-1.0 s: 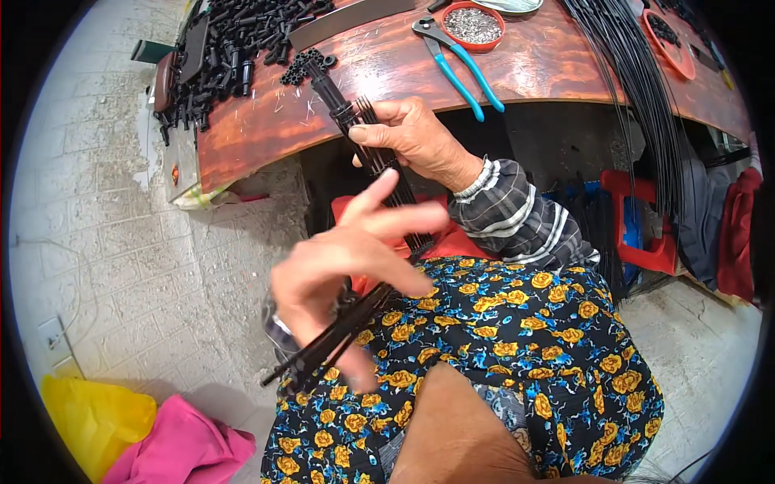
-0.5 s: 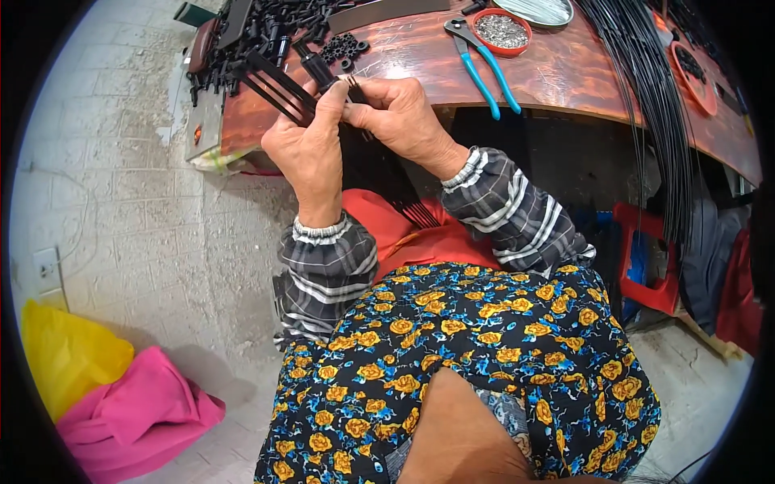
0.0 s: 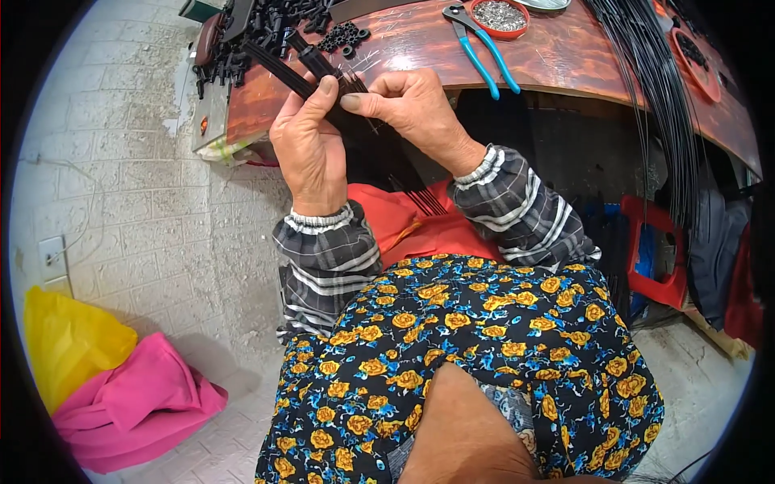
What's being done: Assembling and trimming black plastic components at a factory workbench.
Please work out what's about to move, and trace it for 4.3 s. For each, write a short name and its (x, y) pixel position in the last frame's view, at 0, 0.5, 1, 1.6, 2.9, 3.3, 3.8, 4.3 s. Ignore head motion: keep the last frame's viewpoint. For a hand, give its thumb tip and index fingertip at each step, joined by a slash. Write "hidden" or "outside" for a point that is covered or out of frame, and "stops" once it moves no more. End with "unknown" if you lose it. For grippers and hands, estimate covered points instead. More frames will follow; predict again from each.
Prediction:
black folding umbrella frame with ribs: (361, 131) (361, 129) (360, 127) (355, 130) (344, 133) (345, 132) (339, 127) (337, 128)
left hand: (325, 82)/(320, 69) (327, 81)/(328, 68) (323, 86)/(329, 70) (314, 89)/(322, 74) (292, 93)/(313, 82) (286, 96)/(320, 80) stops
right hand: (348, 103)/(371, 112) (346, 103)/(374, 121) (353, 103)/(379, 119) (345, 103)/(367, 122) (329, 113)/(346, 120) (330, 112)/(352, 118) (324, 112)/(351, 121) (319, 111)/(349, 120)

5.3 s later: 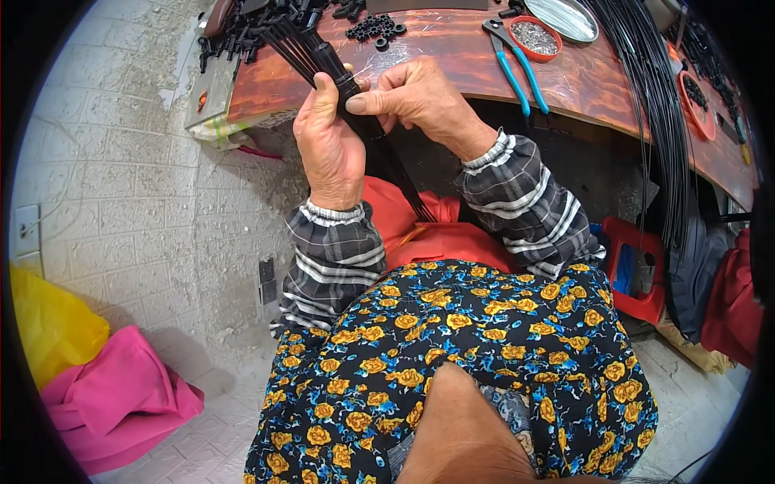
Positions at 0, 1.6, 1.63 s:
black folding umbrella frame with ribs: (366, 123) (364, 143) (362, 144)
left hand: (313, 79)/(342, 71) (303, 103)/(360, 92) (301, 105)/(359, 93)
right hand: (352, 106)/(380, 116) (360, 134)/(367, 130) (359, 134)/(367, 130)

